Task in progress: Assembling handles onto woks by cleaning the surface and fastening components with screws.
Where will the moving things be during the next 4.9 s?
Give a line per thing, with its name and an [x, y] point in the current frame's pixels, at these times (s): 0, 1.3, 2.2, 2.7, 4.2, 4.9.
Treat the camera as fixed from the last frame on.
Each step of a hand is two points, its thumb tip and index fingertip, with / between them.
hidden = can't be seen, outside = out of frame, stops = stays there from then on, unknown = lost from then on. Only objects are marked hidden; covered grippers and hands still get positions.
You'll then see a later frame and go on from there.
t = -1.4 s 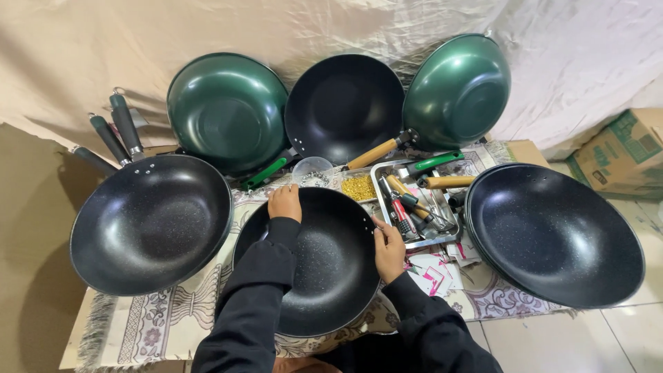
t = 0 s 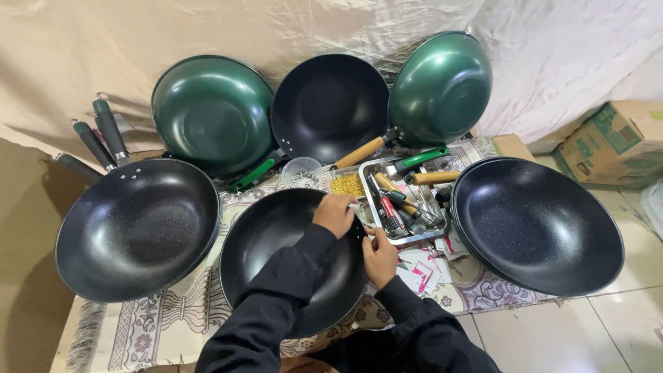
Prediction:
metal handle bracket: hidden hidden hidden [380, 209] [358, 231] [358, 236]
left hand: [351, 210]/[356, 203] [381, 222]/[384, 217] [385, 204]/[383, 205] [381, 204]/[381, 204] [355, 292]/[358, 265] [351, 288]/[354, 279]
right hand: [367, 239]/[366, 231] [396, 224]/[403, 218] [398, 225]/[405, 217] [384, 214]/[383, 201] [361, 233]/[366, 234] [361, 238]/[366, 239]

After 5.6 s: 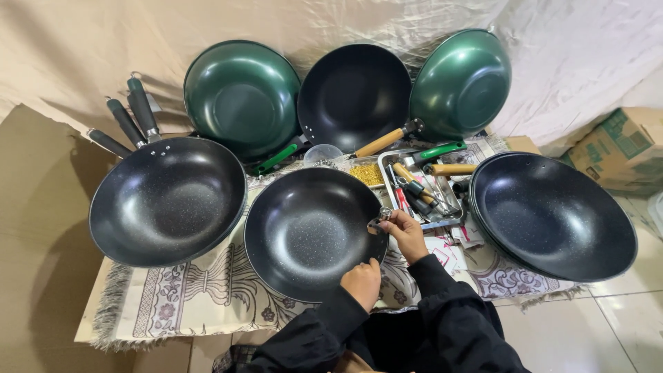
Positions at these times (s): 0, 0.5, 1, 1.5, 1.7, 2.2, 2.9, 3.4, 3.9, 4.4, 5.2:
handleless green wok with black interior: [316, 235] [317, 234] [318, 232] [318, 233] [315, 231] [344, 239] [347, 243] [338, 241] [341, 243] [342, 245] [343, 248]
metal handle bracket: [379, 221] [379, 222] [378, 223] [377, 228] [375, 226] [382, 199] [361, 211] [348, 205] [353, 214] [349, 223] [351, 225]
left hand: [368, 273]/[371, 263] [369, 274]/[371, 262] [366, 274]/[370, 268] [362, 274]/[368, 273] [356, 277]/[361, 275] [345, 230]/[329, 231] [333, 217]/[323, 230] [326, 213]/[314, 228] [341, 225]/[317, 240] [336, 230]/[314, 242] [337, 232]/[317, 245]
right hand: [382, 223]/[385, 223] [382, 224]/[388, 225] [381, 225]/[385, 224] [379, 227]/[381, 226] [378, 226]/[379, 222] [373, 200]/[371, 195] [360, 206]/[366, 203] [345, 202]/[357, 201] [353, 211]/[355, 203] [359, 231]/[357, 206] [360, 231]/[357, 212]

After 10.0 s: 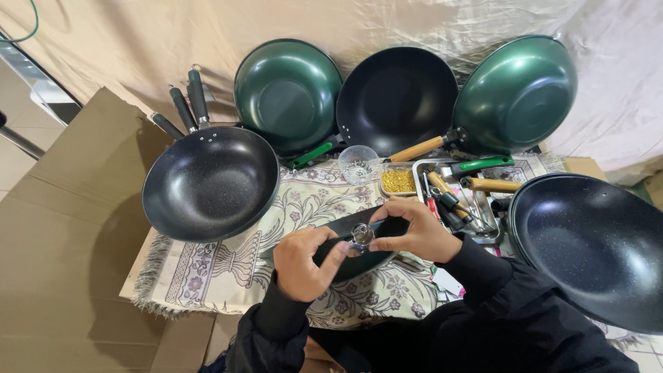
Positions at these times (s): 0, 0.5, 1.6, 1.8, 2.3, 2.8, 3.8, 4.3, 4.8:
handleless green wok with black interior: [352, 255] [352, 255] [351, 248] [351, 249] [356, 244] [341, 214] [327, 204] [327, 210] [332, 213]
metal handle bracket: [360, 238] [360, 238] [361, 239] [360, 239] [354, 234] [315, 212] [292, 203] [296, 208] [304, 211]
clear plastic cup of screws: [358, 165] [358, 165] [358, 165] [358, 165] [358, 165] [358, 165] [364, 154] [394, 188] [396, 207]
left hand: [347, 242]/[337, 249] [348, 240]/[337, 250] [360, 250]/[336, 251] [360, 249]/[335, 250] [353, 246]/[333, 247] [322, 223]/[304, 234] [299, 215]/[289, 223] [302, 220]/[286, 232] [309, 226]/[290, 230]
right hand: [367, 248]/[370, 226] [367, 250]/[370, 227] [370, 250]/[372, 231] [370, 250]/[372, 231] [382, 226]/[380, 206] [435, 183]/[436, 175] [372, 176]/[368, 180] [402, 210]/[406, 212] [416, 228]/[418, 234]

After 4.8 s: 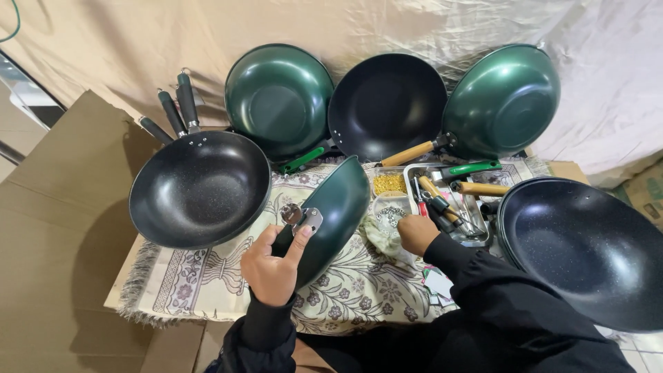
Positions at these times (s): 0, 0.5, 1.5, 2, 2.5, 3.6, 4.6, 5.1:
handleless green wok with black interior: [329, 218] [330, 216] [336, 222] [336, 223] [337, 224] [340, 228] [349, 244] [334, 250]
metal handle bracket: [301, 217] [305, 219] [312, 225] [314, 226] [315, 227] [322, 231] [340, 244] [353, 258]
left hand: [306, 231]/[287, 235] [308, 232]/[292, 245] [316, 237]/[296, 253] [316, 238]/[296, 252] [317, 238]/[297, 254] [323, 242]/[303, 252] [339, 255]/[319, 260] [350, 265]/[328, 268]
right hand: [411, 232]/[413, 238] [393, 210]/[386, 212] [398, 211]/[401, 217] [400, 217]/[401, 218] [400, 215]/[401, 219] [398, 220]/[397, 218] [357, 208]/[354, 208] [361, 238]/[355, 244]

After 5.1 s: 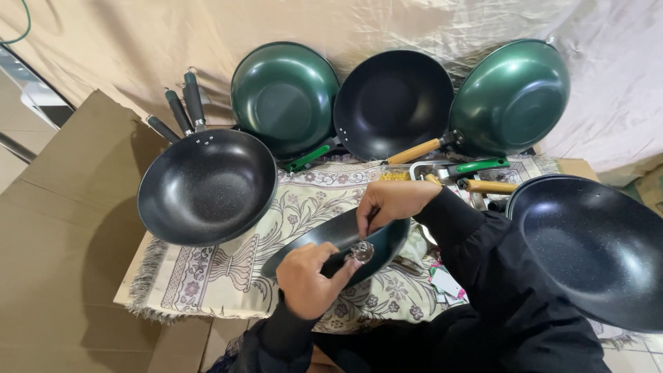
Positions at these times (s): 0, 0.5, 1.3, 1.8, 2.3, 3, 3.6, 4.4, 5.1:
handleless green wok with black interior: [342, 245] [342, 246] [344, 246] [343, 247] [346, 248] [360, 242] [356, 242] [349, 219] [347, 221]
metal handle bracket: [360, 252] [363, 254] [365, 253] [362, 252] [349, 244] [353, 245] [351, 243] [333, 249] [337, 255]
left hand: [358, 259]/[335, 262] [360, 260]/[338, 262] [361, 260]/[338, 263] [360, 259]/[336, 261] [350, 256]/[329, 260] [355, 257]/[350, 246] [355, 253]/[357, 236] [337, 254]/[339, 240] [338, 259]/[344, 247]
right hand: [369, 233]/[362, 239] [368, 237]/[363, 241] [369, 238]/[364, 241] [365, 233]/[355, 241] [358, 239]/[345, 233] [371, 230]/[348, 215] [360, 240]/[349, 199] [398, 202]/[399, 208] [401, 213]/[401, 216]

